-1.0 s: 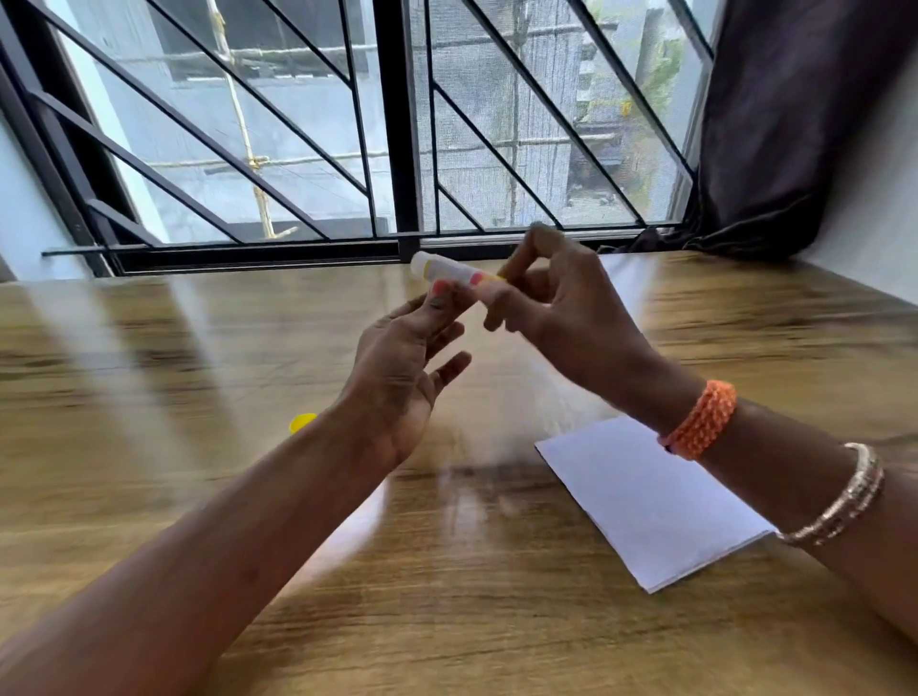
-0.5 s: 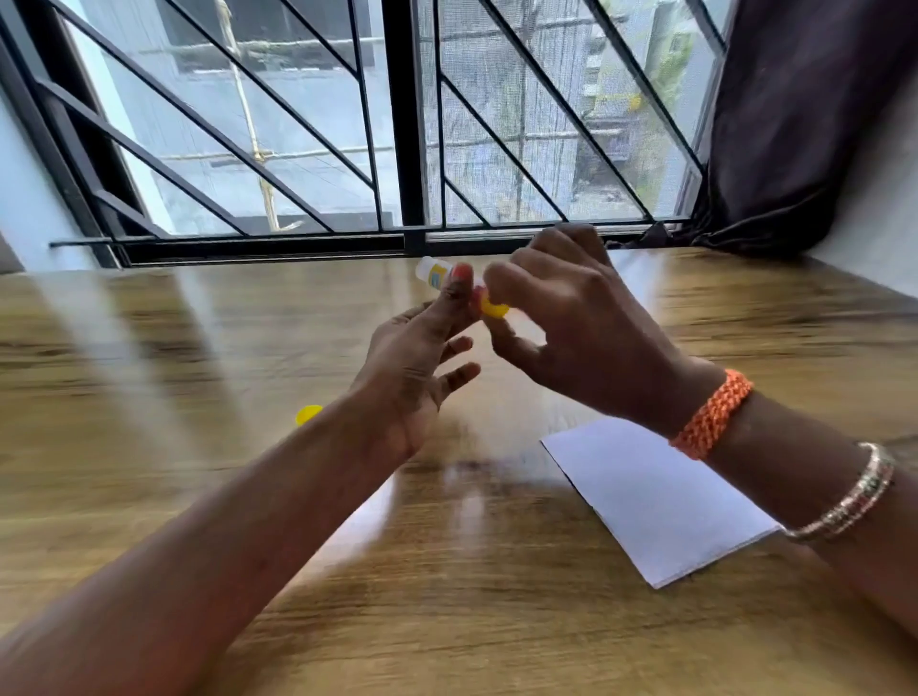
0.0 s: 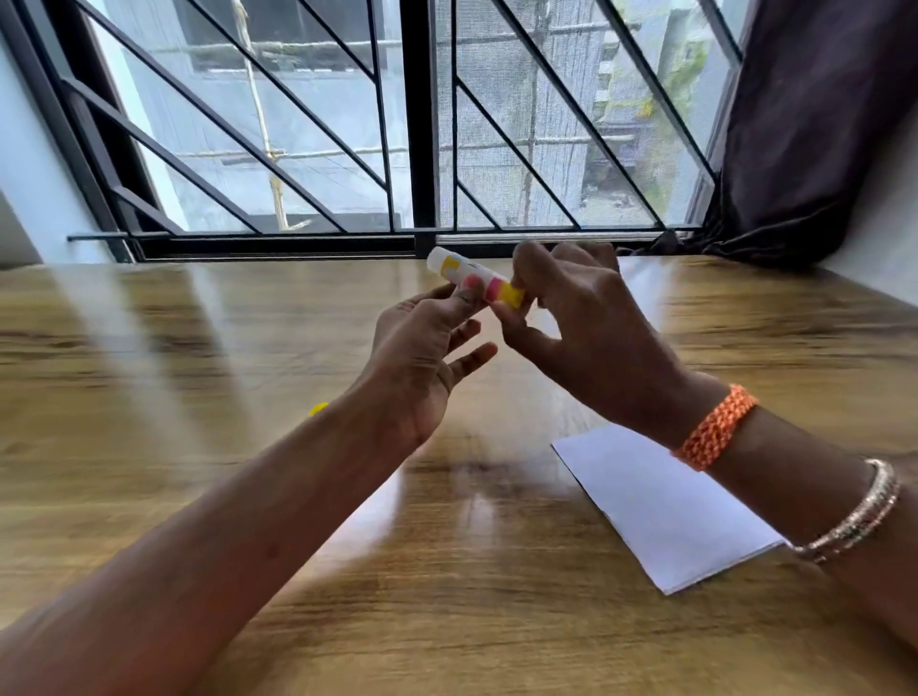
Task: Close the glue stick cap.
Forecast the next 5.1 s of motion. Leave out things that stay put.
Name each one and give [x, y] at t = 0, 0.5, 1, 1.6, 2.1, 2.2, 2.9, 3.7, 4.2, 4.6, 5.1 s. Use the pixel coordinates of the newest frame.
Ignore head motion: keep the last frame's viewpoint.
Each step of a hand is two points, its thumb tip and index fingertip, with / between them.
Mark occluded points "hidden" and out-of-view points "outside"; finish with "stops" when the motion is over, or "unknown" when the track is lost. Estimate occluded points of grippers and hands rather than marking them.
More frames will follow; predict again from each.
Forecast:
white glue stick with yellow base: [475, 278] [358, 292] [386, 309] [426, 320] [448, 336] [449, 340] [472, 347] [465, 355] [483, 369] [492, 376] [448, 341]
yellow glue stick cap: [318, 410] [318, 410] [436, 312] [474, 306] [479, 332] [484, 340] [463, 306] [461, 313] [484, 326] [498, 334] [445, 302]
folded white paper: [670, 499] [670, 499] [670, 499] [670, 499] [670, 499] [670, 499] [670, 499] [670, 499] [670, 499] [601, 436] [560, 419]
left hand: [484, 280]/[490, 278] [375, 279]/[355, 287] [398, 324]/[382, 308] [430, 334]/[427, 326] [430, 341]/[441, 337] [438, 346]/[446, 340] [486, 353]/[492, 336] [487, 355]/[489, 343] [502, 371]/[507, 364] [505, 382]/[513, 376] [454, 347]/[464, 327]
right hand: [496, 301]/[512, 294] [350, 418]/[357, 386] [412, 323]/[437, 322] [446, 318]/[463, 306] [466, 330]/[471, 328] [466, 323]/[472, 338] [558, 460]/[544, 440] [557, 445]/[556, 442] [616, 394]/[635, 404] [548, 433]/[598, 373] [522, 377]/[574, 325]

